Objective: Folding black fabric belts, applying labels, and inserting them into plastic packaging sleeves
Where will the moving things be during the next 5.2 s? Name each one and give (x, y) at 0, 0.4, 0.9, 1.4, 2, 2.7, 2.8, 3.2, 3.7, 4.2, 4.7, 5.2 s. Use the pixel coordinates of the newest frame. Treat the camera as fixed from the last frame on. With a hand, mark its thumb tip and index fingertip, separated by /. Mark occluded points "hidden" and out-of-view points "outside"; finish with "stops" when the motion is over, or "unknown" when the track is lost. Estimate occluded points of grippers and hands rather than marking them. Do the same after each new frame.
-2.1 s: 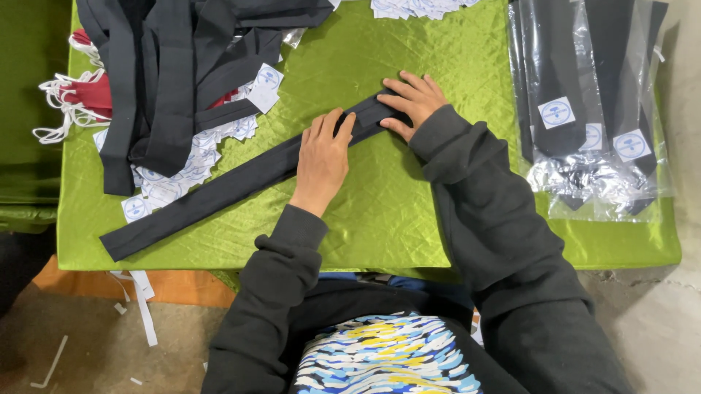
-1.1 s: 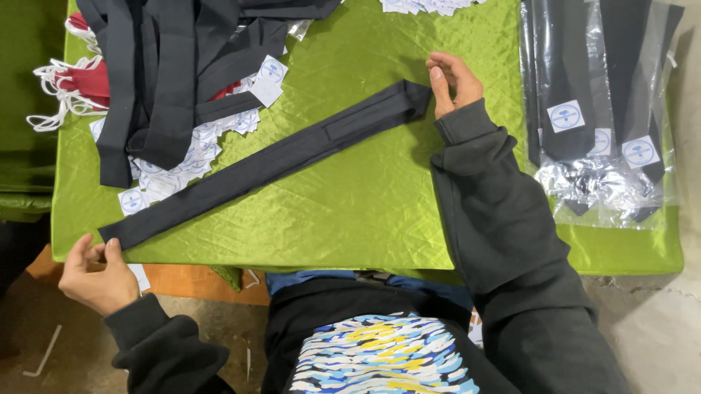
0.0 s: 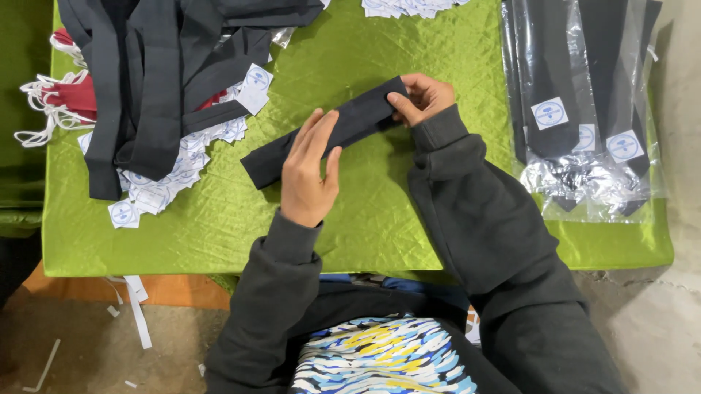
black fabric tie: (334, 128) (335, 133) (335, 133) (400, 115) (395, 162) (373, 153) stops
white label with blue logo: (252, 98) (252, 98) (252, 98) (252, 98) (252, 98) (250, 99) (252, 98) (242, 94) (351, 72) (380, 94) (371, 94) (379, 88)
left hand: (338, 148)/(336, 115) (317, 169)/(315, 145) (368, 118)/(379, 92) (404, 150)/(391, 102) (389, 267)/(394, 281) (254, 99)/(236, 78) (257, 99)/(237, 76) (234, 91)/(221, 90) (338, 77)/(342, 66) (367, 88)/(379, 83) (375, 87)/(366, 63) (370, 117)/(357, 88)
right hand: (390, 94)/(392, 86) (404, 104)/(399, 80) (424, 70)/(422, 67) (396, 87)/(403, 86) (398, 91)/(411, 100) (396, 85)/(419, 44) (407, 78)/(429, 42) (415, 73)/(416, 56) (407, 75)/(404, 70) (387, 90)/(389, 81) (382, 99)/(376, 81) (388, 94)/(391, 87)

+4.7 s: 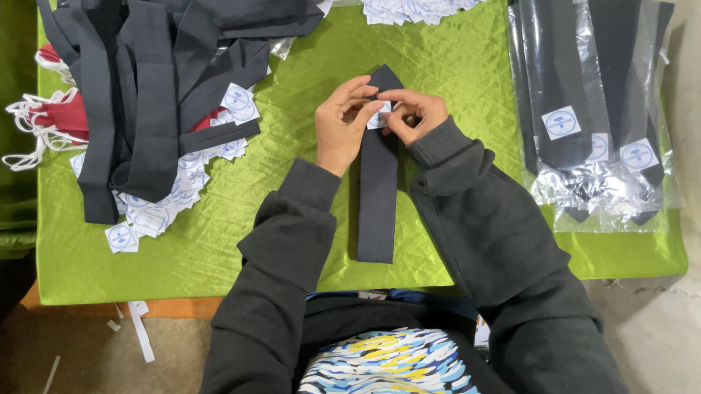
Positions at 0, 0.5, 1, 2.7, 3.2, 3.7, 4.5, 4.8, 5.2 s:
black fabric tie: (379, 166) (379, 166) (392, 168) (395, 171) (395, 171) (395, 171) (395, 171) (394, 174) (391, 177)
white label with blue logo: (378, 115) (385, 106) (393, 105) (393, 105) (393, 105) (393, 105) (393, 105) (396, 114) (391, 119)
left hand: (379, 102)/(369, 78) (373, 132)/(359, 102) (375, 125)/(367, 106) (360, 100)/(363, 93) (383, 60)/(383, 36) (368, 62)/(362, 49) (363, 61)/(366, 60) stops
right hand: (385, 113)/(379, 95) (391, 106)/(394, 100) (409, 95)/(408, 89) unknown

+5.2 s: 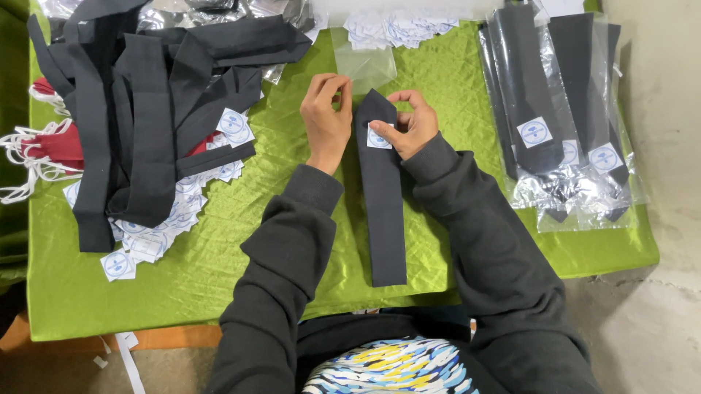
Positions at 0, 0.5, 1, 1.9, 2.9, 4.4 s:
white label with blue logo: (380, 135) (389, 121) (381, 129) (384, 129) (383, 132) (369, 138)
clear plastic sleeve: (361, 49) (387, 54) (372, 56) (353, 61) (356, 60) (361, 67)
left hand: (347, 83)/(350, 81) (356, 96)/(364, 96) (352, 106)/(349, 78) (361, 111)/(350, 77) (351, 105)/(301, 89) (361, 103)/(368, 93)
right hand: (373, 124)/(390, 103) (381, 108)/(415, 65) (372, 116)/(397, 70) (374, 117)/(394, 75) (373, 121)/(390, 79) (378, 144)/(374, 134)

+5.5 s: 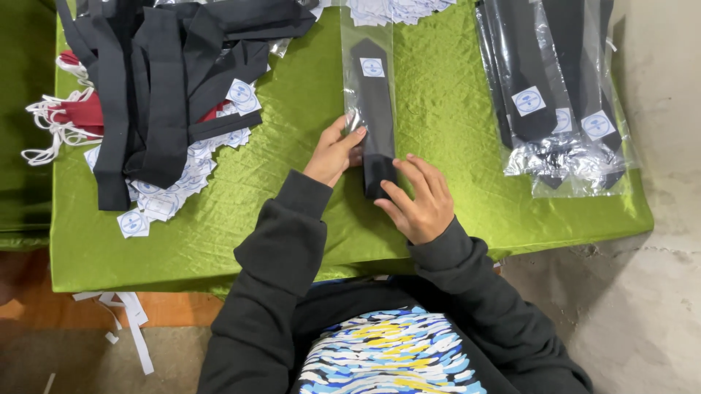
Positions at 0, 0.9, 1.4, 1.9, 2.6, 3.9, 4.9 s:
black fabric tie: (376, 118) (364, 152) (358, 158) stops
white label with blue logo: (372, 68) (377, 114) stops
clear plastic sleeve: (369, 82) (365, 146) (360, 153) stops
left hand: (366, 129)/(362, 114) (343, 223)/(339, 199) (361, 249)/(358, 223) (361, 248)/(359, 220) (357, 245)/(347, 224) (356, 246)/(359, 220) (355, 247)/(359, 221)
right hand: (373, 198)/(383, 182) (356, 232)/(349, 227) (345, 208)/(321, 197) (353, 131)/(337, 108) (322, 254)/(293, 233) (342, 146)/(330, 119) (369, 94)/(361, 70)

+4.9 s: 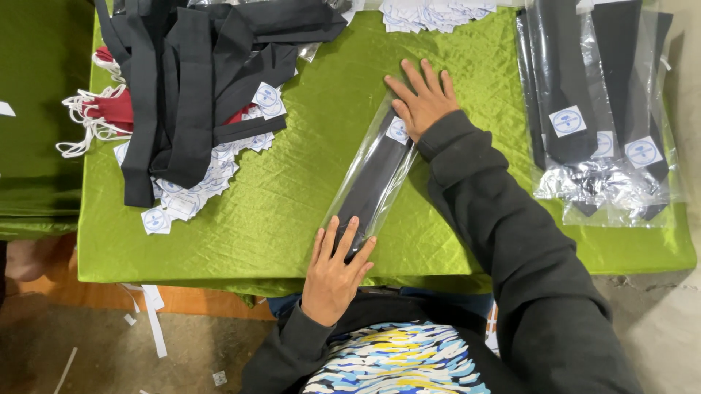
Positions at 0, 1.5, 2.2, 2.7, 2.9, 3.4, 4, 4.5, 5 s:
black fabric tie: (377, 175) (365, 168) (364, 155) (364, 155) (364, 155) (364, 155) (367, 176) (674, 89) (600, 81)
white label with blue logo: (399, 130) hidden hidden hidden hidden hidden hidden (670, 132) (644, 143)
clear plastic sleeve: (378, 172) (367, 161) (364, 154) (364, 154) (364, 154) (364, 154) (368, 176) (674, 90) (602, 84)
left hand: (369, 260)/(375, 235) (316, 228)/(311, 207) (348, 260)/(339, 228) (343, 250)/(345, 229) (342, 249)/(346, 230) (341, 247)/(344, 229) (278, 229)/(289, 224) (283, 215)/(292, 208) (285, 214)/(292, 207)
right hand: (394, 102)/(388, 77) (446, 72)/(440, 69) (327, 291)/(288, 259) (334, 215)/(308, 185) (354, 150)/(339, 118) (418, 75)/(427, 51) (377, 175)/(370, 167) (697, 56)/outside (594, 124)/(613, 96)

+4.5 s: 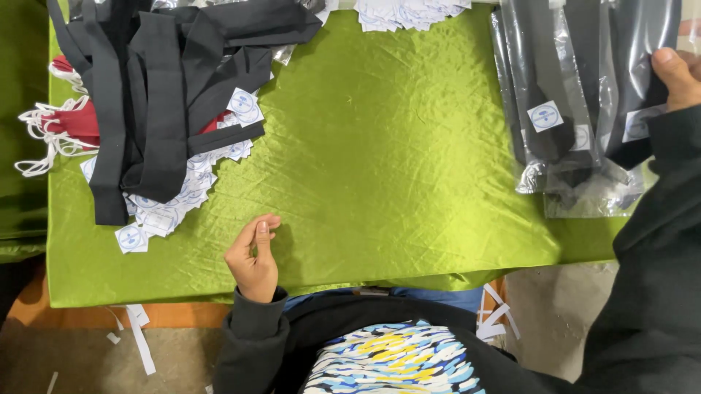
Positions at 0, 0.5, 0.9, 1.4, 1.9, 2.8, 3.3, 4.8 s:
black fabric tie: (641, 82) (571, 75) (571, 97) stops
white label with blue logo: (639, 124) (613, 135) (594, 144) stops
clear plastic sleeve: (641, 82) (573, 78) (573, 102) stops
black fabric tie: (165, 109) (165, 109) (165, 109) (165, 109) (160, 106) (376, 66) (376, 61) (350, 82)
white label with blue logo: (242, 104) (242, 104) (242, 104) (242, 104) (242, 104) (242, 104) (327, 68) hidden
left hand: (263, 225)/(273, 217) (266, 225)/(273, 216) (271, 226)/(278, 218) (273, 213)/(275, 205) (155, 122)/(141, 118) (382, 115)/(377, 89) (323, 69)/(319, 53) (201, 159)/(173, 127)
right hand: (661, 49)/(683, 27) (568, 117)/(584, 90) (416, 117)/(419, 86) (347, 137)/(345, 112) (345, 137)/(343, 110) (386, 90)/(383, 94) stops

